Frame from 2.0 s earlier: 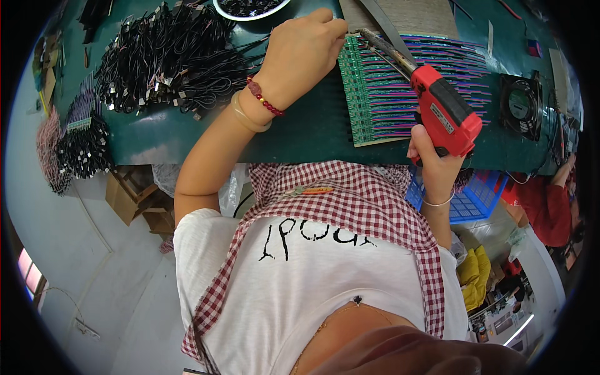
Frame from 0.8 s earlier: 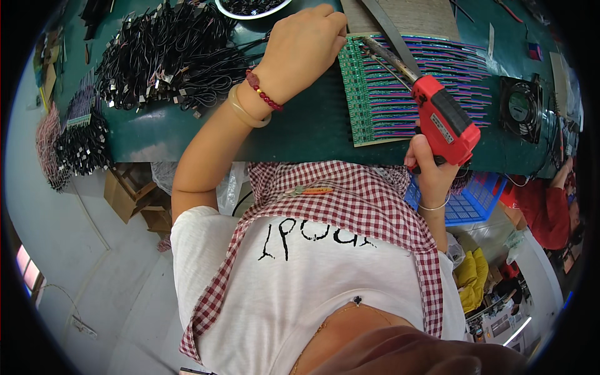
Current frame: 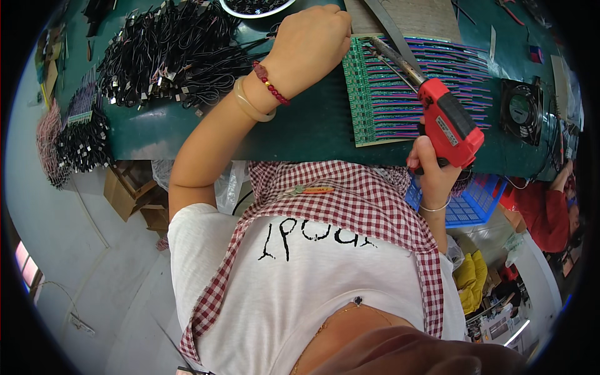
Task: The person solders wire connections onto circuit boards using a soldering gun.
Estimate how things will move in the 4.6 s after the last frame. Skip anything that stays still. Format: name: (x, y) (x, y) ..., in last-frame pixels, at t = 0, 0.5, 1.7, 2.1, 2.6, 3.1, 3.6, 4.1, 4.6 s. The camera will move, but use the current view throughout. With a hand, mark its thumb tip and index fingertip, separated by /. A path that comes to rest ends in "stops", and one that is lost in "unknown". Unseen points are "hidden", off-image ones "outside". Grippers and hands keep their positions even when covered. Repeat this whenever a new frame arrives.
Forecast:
red soldering gun: (444, 117) (459, 121) (453, 80) (447, 72) (434, 71) (452, 122) (441, 115) (435, 116) (441, 120)
black USB cable: (271, 36) (307, 46) stops
black USB cable: hidden hidden (348, 110) (350, 105) (379, 96) hidden hidden hidden hidden
left hand: (348, 37)/(341, 36) (295, 34)/(288, 17) (371, 106)/(365, 103) (367, 103)/(371, 98) (366, 92)/(367, 86) (344, 50)/(341, 44) (343, 42)/(340, 38) stops
right hand: (419, 137)/(422, 139) (432, 137)/(438, 119) (393, 108)/(411, 70) (401, 109)/(412, 71) (394, 105)/(400, 91) (424, 140)/(429, 142) (417, 133)/(421, 127) (410, 136)/(420, 125) (414, 139)/(420, 137)

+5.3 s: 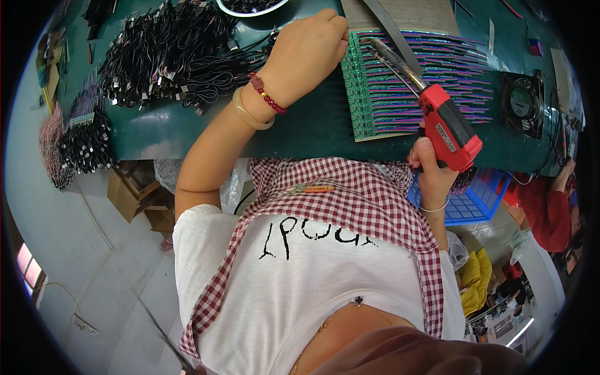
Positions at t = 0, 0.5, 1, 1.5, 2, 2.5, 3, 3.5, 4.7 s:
red soldering gun: (444, 122) (439, 121) (450, 122) (465, 117) (466, 111) (463, 101) (421, 63) (428, 60) (452, 83)
black USB cable: hidden hidden hidden hidden (276, 63) (263, 70) (262, 82) (324, 100) (284, 108)
black USB cable: hidden hidden hidden hidden hidden hidden hidden (283, 76) (349, 114)
left hand: (342, 39)/(338, 37) (340, 38)/(336, 36) (339, 43)/(334, 41) (265, 76)/(260, 70) (275, 69)/(278, 56) (282, 57)/(280, 55) (346, 92)/(343, 88) (294, 81)/(284, 70) (378, 114)/(371, 123)
right hand: (419, 137)/(423, 126) (415, 138)/(422, 128) (422, 137)/(428, 127) (437, 131)/(439, 112) (437, 127)/(433, 106) (426, 120)/(427, 96) (372, 93)/(380, 82) (376, 92)/(393, 59) (395, 111)/(409, 80)

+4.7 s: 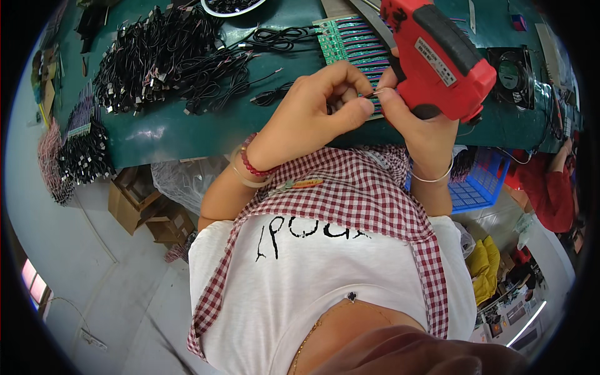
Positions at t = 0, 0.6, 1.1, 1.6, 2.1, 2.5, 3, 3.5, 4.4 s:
red soldering gun: (435, 58) (433, 57) (446, 54) (443, 52) (428, 55) (443, 101) (429, 102) (428, 105) (431, 111)
black USB cable: (336, 99) (332, 102) (328, 100) (325, 100) (326, 86) hidden hidden hidden hidden
left hand: (364, 96)/(358, 107) (359, 100)/(352, 96) (356, 95)/(352, 98) (354, 99)/(349, 97) (339, 74)/(341, 64) (331, 40)/(327, 35) (324, 34)/(316, 34) stops
right hand: (381, 92)/(392, 61) (375, 94)/(390, 58) (395, 84)/(404, 62) (388, 89)/(402, 55) (384, 90)/(396, 67) (417, 121)/(420, 103) (404, 124)/(410, 120) (404, 126)/(409, 119) (409, 130)/(415, 115)

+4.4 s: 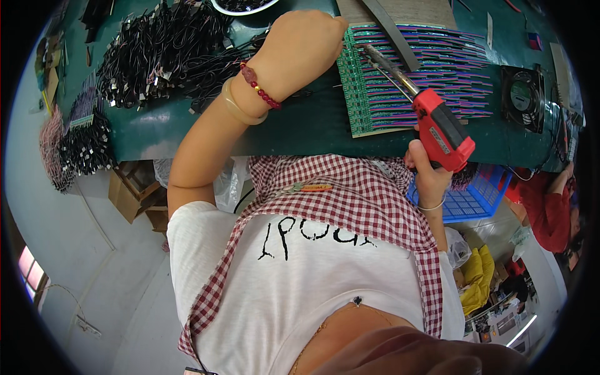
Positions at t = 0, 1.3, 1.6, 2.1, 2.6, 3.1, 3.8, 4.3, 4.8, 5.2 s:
red soldering gun: (438, 125) (453, 127) (471, 125) (433, 76) (428, 77) (430, 74) (447, 129) (436, 131) (440, 137) (436, 138)
black USB cable: (302, 94) hidden hidden (324, 114) (332, 119) (350, 112) hidden hidden hidden hidden
left hand: (337, 37)/(328, 34) (341, 41)/(333, 36) (316, 98)/(311, 89) (352, 112)/(345, 123) (363, 122)/(358, 121) (356, 111)/(356, 105) (342, 57)/(338, 51) stops
right hand: (415, 142)/(422, 127) (424, 140)/(431, 123) (440, 135)/(443, 112) (382, 106)/(382, 95) (375, 110)/(379, 101) (381, 108)/(384, 98) (419, 145)/(425, 127) (413, 148)/(418, 139) (415, 151)/(423, 132) (413, 153)/(420, 139)

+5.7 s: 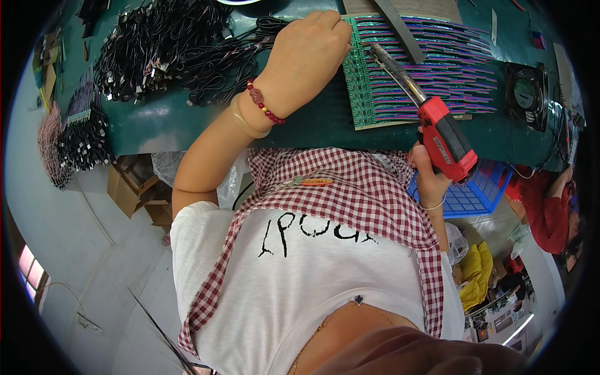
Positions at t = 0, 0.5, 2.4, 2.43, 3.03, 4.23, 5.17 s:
red soldering gun: (444, 134) (448, 133) (448, 88) (447, 86) (451, 73) (441, 132) (434, 135)
black USB cable: hidden (264, 44) (300, 48) (300, 48) (300, 48) hidden hidden
right hand: (417, 148)/(425, 128) (420, 144)/(428, 126) (391, 107)/(394, 99) (390, 108)/(395, 96) (390, 101)/(402, 81) (418, 148)/(424, 134) (413, 151)/(420, 133)

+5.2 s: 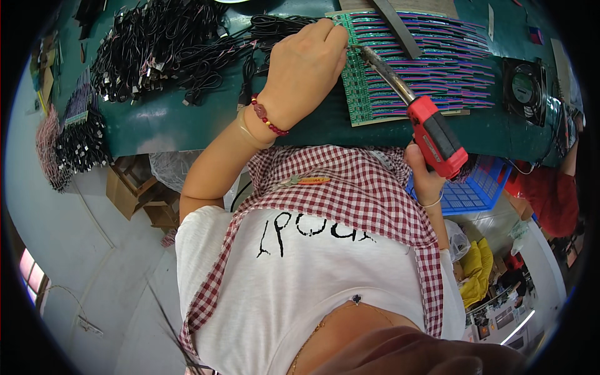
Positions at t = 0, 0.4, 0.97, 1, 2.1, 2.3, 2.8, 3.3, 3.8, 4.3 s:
red soldering gun: (432, 131) (440, 135) (437, 138) (436, 137) (443, 139) (448, 137) (460, 133) (467, 98) (444, 73) (447, 67)
black USB cable: (248, 69) (249, 69) (249, 69) (249, 68) (250, 66) (250, 67) (286, 59) stops
black USB cable: hidden hidden hidden hidden hidden hidden hidden (290, 73) (342, 104) (339, 103)
right hand: (411, 147)/(417, 129) (415, 147)/(422, 127) (412, 151)/(419, 137) (412, 150)/(419, 137) (416, 151)/(424, 129) (420, 149)/(428, 127) (431, 142)/(435, 121) (420, 116)/(430, 86) (383, 100)/(395, 73) (396, 102)/(412, 64)

